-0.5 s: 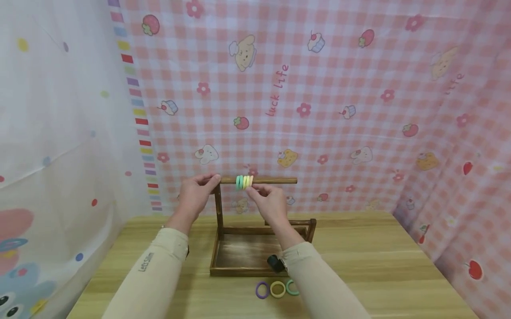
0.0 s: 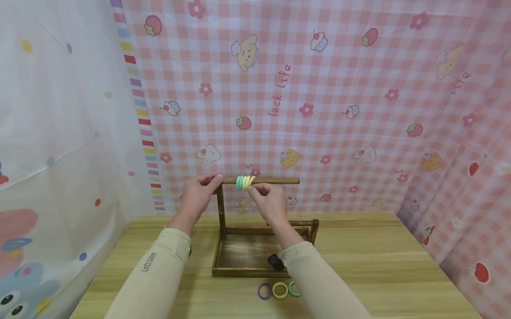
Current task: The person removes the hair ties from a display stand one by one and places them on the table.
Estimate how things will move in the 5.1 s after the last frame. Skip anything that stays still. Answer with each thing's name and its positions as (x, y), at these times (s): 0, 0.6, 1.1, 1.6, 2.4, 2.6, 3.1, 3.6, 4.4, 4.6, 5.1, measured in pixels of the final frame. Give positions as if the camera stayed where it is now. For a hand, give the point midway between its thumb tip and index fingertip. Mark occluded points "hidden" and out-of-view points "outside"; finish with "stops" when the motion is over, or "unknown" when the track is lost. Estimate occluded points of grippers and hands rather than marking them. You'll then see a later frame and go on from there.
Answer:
peach hair tie: (252, 181) (258, 180) (270, 181) (271, 180) (281, 181) (287, 182) (304, 183) (292, 206) (249, 285) (246, 289) (245, 286)
yellow hair tie: (248, 182) (254, 180) (262, 181) stops
right hand: (247, 186) (249, 185) (263, 185) (266, 184) (281, 186) (286, 186) (298, 188) (291, 212) (255, 286) (253, 291) (249, 288)

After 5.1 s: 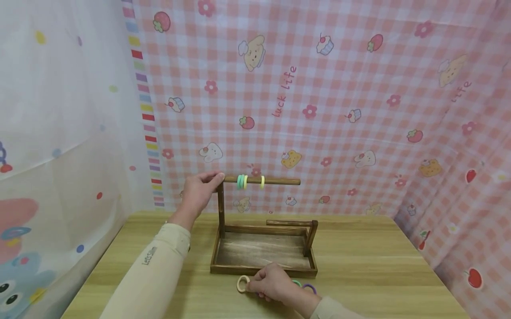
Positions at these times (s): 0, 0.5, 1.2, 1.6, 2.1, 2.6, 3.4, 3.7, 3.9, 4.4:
yellow hair tie: (263, 182) (263, 182) (263, 182) (263, 182) (263, 182) (263, 182) (269, 182) (279, 182) (286, 182) (304, 184)
right hand: (247, 285) (247, 282) (261, 235) (266, 202) (259, 187) (258, 186) (265, 185) (274, 185) (282, 186) (299, 187)

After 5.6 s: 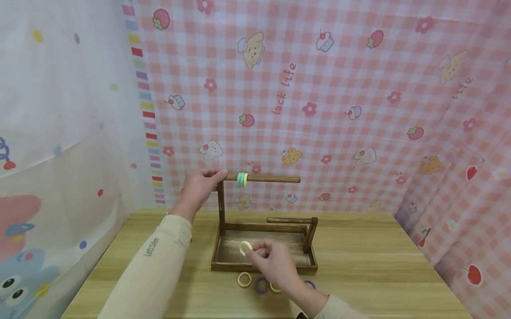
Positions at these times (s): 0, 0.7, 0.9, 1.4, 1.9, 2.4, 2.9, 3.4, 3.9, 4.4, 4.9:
yellow hair tie: (246, 248) (226, 280) (226, 280) stops
yellow hair tie: (245, 180) (245, 180) (245, 180) (245, 180) (245, 180) (245, 180) (245, 180) (245, 180) (247, 180) (252, 181) (266, 181)
right hand: (247, 248) (230, 276) (230, 276) (236, 270) (239, 266) (245, 211) (243, 188) (243, 185) (245, 185) (250, 186) (263, 184)

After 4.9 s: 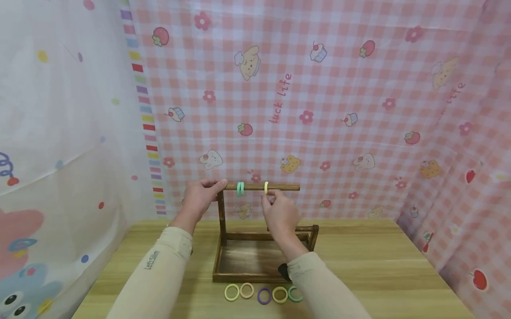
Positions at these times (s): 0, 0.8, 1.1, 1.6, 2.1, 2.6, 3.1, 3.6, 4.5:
yellow hair tie: (266, 188) (297, 189) (301, 191) (296, 202) (265, 228) (226, 266) (212, 286) (215, 293) (215, 293)
right hand: (263, 191) (291, 192) (296, 194) (291, 205) (263, 231) (230, 267) (215, 284) (222, 280) (247, 201)

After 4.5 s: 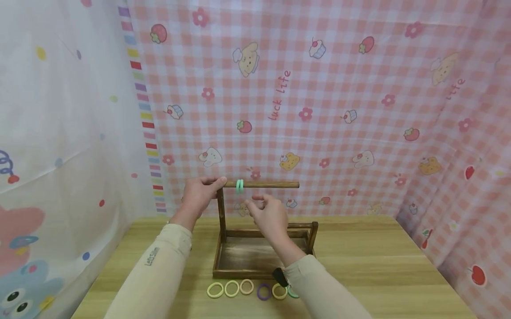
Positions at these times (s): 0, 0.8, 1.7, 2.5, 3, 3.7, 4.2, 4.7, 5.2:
mint green hair tie: (241, 185) (242, 185) (244, 184) (269, 185) (284, 184) (301, 185) (305, 191) (285, 207) (242, 241)
right hand: (246, 198) (242, 190) (243, 189) (265, 189) (282, 189) (298, 189) (304, 194) (283, 211) (244, 244)

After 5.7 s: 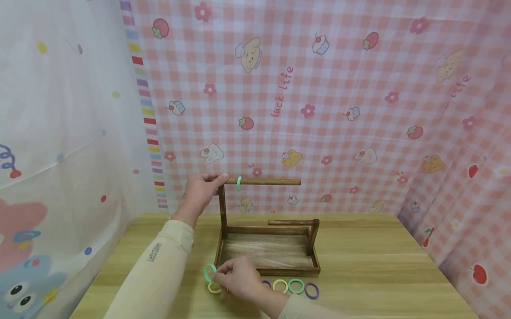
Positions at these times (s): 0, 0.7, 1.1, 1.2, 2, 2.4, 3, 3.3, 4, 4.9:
mint green hair tie: (210, 273) (202, 282) stops
right hand: (213, 273) (204, 281) (210, 280) (209, 279) (212, 273) (229, 242) (245, 195) (239, 189) stops

